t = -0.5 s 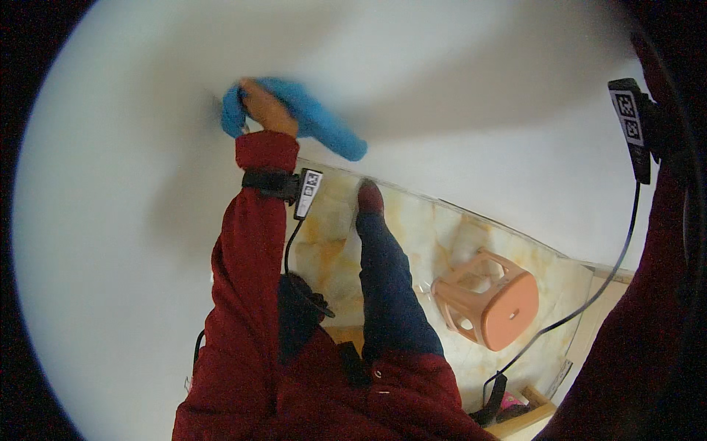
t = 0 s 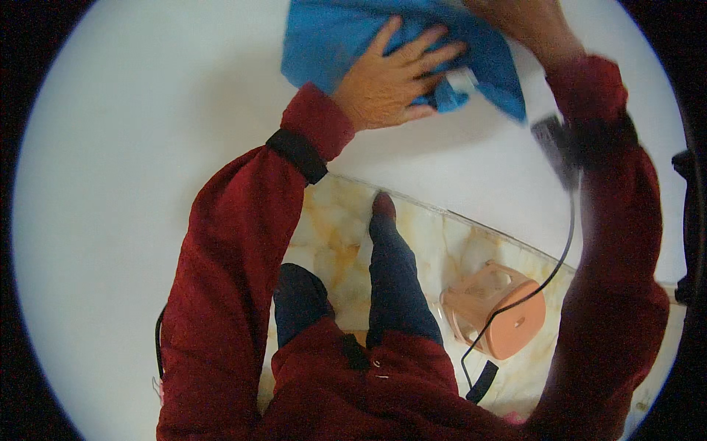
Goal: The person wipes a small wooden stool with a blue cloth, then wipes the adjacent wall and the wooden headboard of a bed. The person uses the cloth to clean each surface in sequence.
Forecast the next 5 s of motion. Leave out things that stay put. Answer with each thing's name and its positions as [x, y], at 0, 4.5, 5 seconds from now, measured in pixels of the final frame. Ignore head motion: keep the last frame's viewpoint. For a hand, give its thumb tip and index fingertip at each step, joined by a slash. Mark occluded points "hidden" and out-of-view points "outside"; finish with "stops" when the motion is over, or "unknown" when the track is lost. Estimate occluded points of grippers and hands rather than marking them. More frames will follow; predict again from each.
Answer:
blue cloth: [398, 44] [481, 197] [465, 174]

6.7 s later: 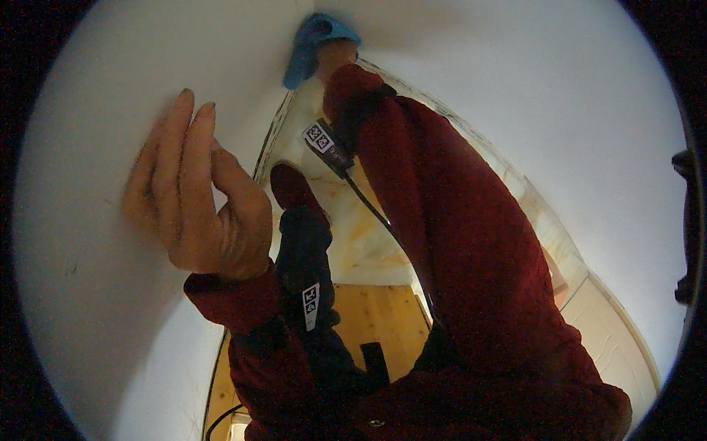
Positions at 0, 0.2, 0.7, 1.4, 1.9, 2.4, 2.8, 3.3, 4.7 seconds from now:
blue cloth: [314, 41] [323, 38] [493, 139] [427, 95] [375, 184] [452, 81] [420, 134] [441, 114] outside
left hand: [196, 133]/[212, 94] [223, 116]/[237, 79] [452, 224]/[457, 190] [428, 207]/[413, 191] [484, 233]/[460, 207] [499, 226]/[477, 215] [498, 223]/[476, 213] [401, 154]/[388, 132] outside
right hand: [304, 46]/[305, 43] [313, 43]/[315, 39] [489, 137]/[486, 133] [419, 87]/[416, 77] [338, 194]/[339, 185] [453, 75]/[449, 62] [419, 123]/[412, 121] [457, 126]/[446, 116] outside/[311, 439]

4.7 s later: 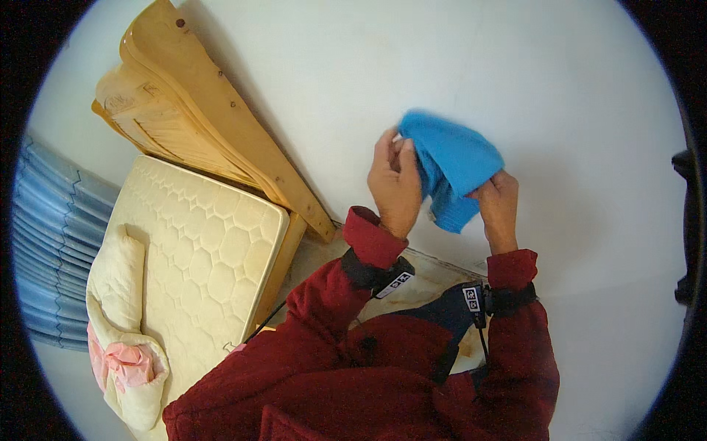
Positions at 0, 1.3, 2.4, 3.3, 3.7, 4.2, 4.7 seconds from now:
blue cloth: [451, 163] [540, 88] [552, 174] [482, 204] [492, 207] [475, 204] [486, 204]
left hand: [411, 145]/[401, 129] [533, 92]/[562, 74] [551, 168]/[575, 166] [473, 194]/[486, 198] [493, 202]/[505, 205] [475, 202]/[486, 206] [489, 201]/[499, 206]
right hand: [477, 171]/[470, 175] [506, 220]/[495, 219] [517, 260]/[509, 253] [524, 252]/[515, 248] [515, 251]/[507, 249] [510, 247]/[501, 247] [495, 247]/[492, 248]

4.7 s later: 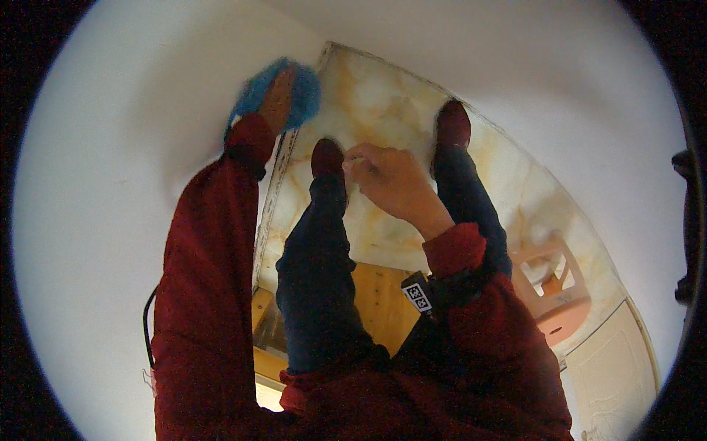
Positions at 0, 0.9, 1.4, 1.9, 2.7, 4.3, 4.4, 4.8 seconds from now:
blue cloth: [287, 96] [283, 128] [106, 82] [128, 302] hidden [87, 417] [87, 417] [86, 401]
left hand: [283, 92]/[294, 72] [284, 129]/[289, 107] unknown
right hand: [351, 164]/[351, 160] [356, 167]/[354, 157] [379, 195]/[380, 193] [399, 245]/[399, 237] [400, 246]/[395, 238] [378, 178]/[375, 174] [376, 174]/[373, 169] [364, 137]/[359, 134]

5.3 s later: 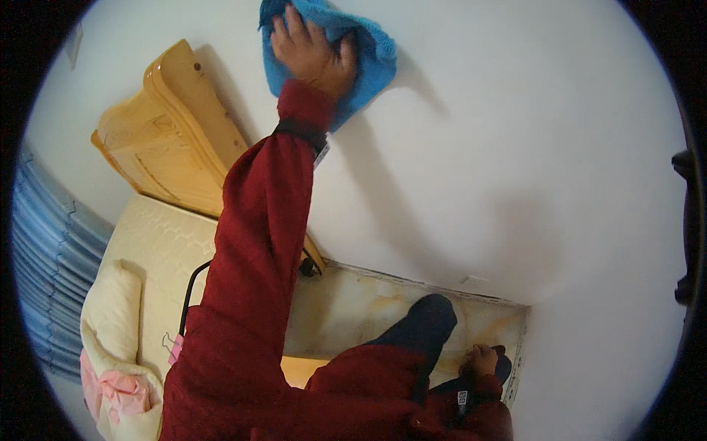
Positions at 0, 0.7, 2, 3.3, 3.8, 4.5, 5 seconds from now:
blue cloth: [337, 53] [280, 122] [367, 153] [522, 266] [542, 286] [454, 259] [507, 214]
left hand: [351, 37]/[316, 11] [276, 88]/[250, 67] [390, 105]/[380, 76] [521, 261]/[534, 257] [557, 270]/[569, 266] [452, 252]/[468, 254] [499, 216]/[525, 211]
right hand: [474, 346]/[474, 347] [466, 345]/[465, 348] [462, 356]/[460, 357] [461, 350]/[455, 349] [463, 345]/[457, 347] [461, 347]/[455, 350] [498, 264]/[494, 257]

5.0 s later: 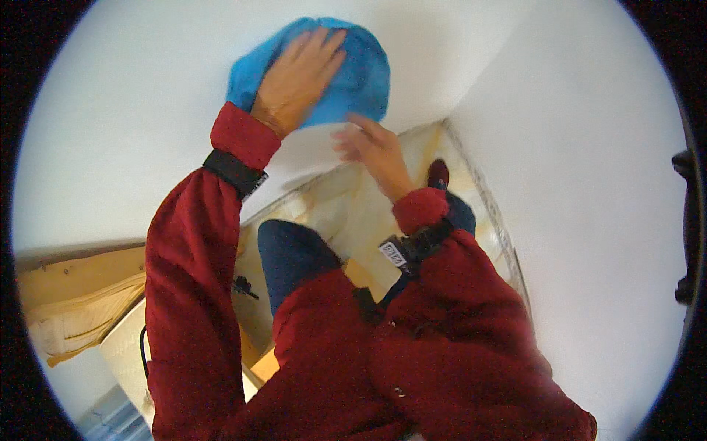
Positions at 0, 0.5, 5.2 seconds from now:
blue cloth: [323, 72] [338, 78] [169, 207]
left hand: [315, 81]/[341, 53] [152, 51]/[153, 10] unknown
right hand: [355, 128]/[348, 122] [344, 57]/[344, 59] [166, 214]/[163, 209]

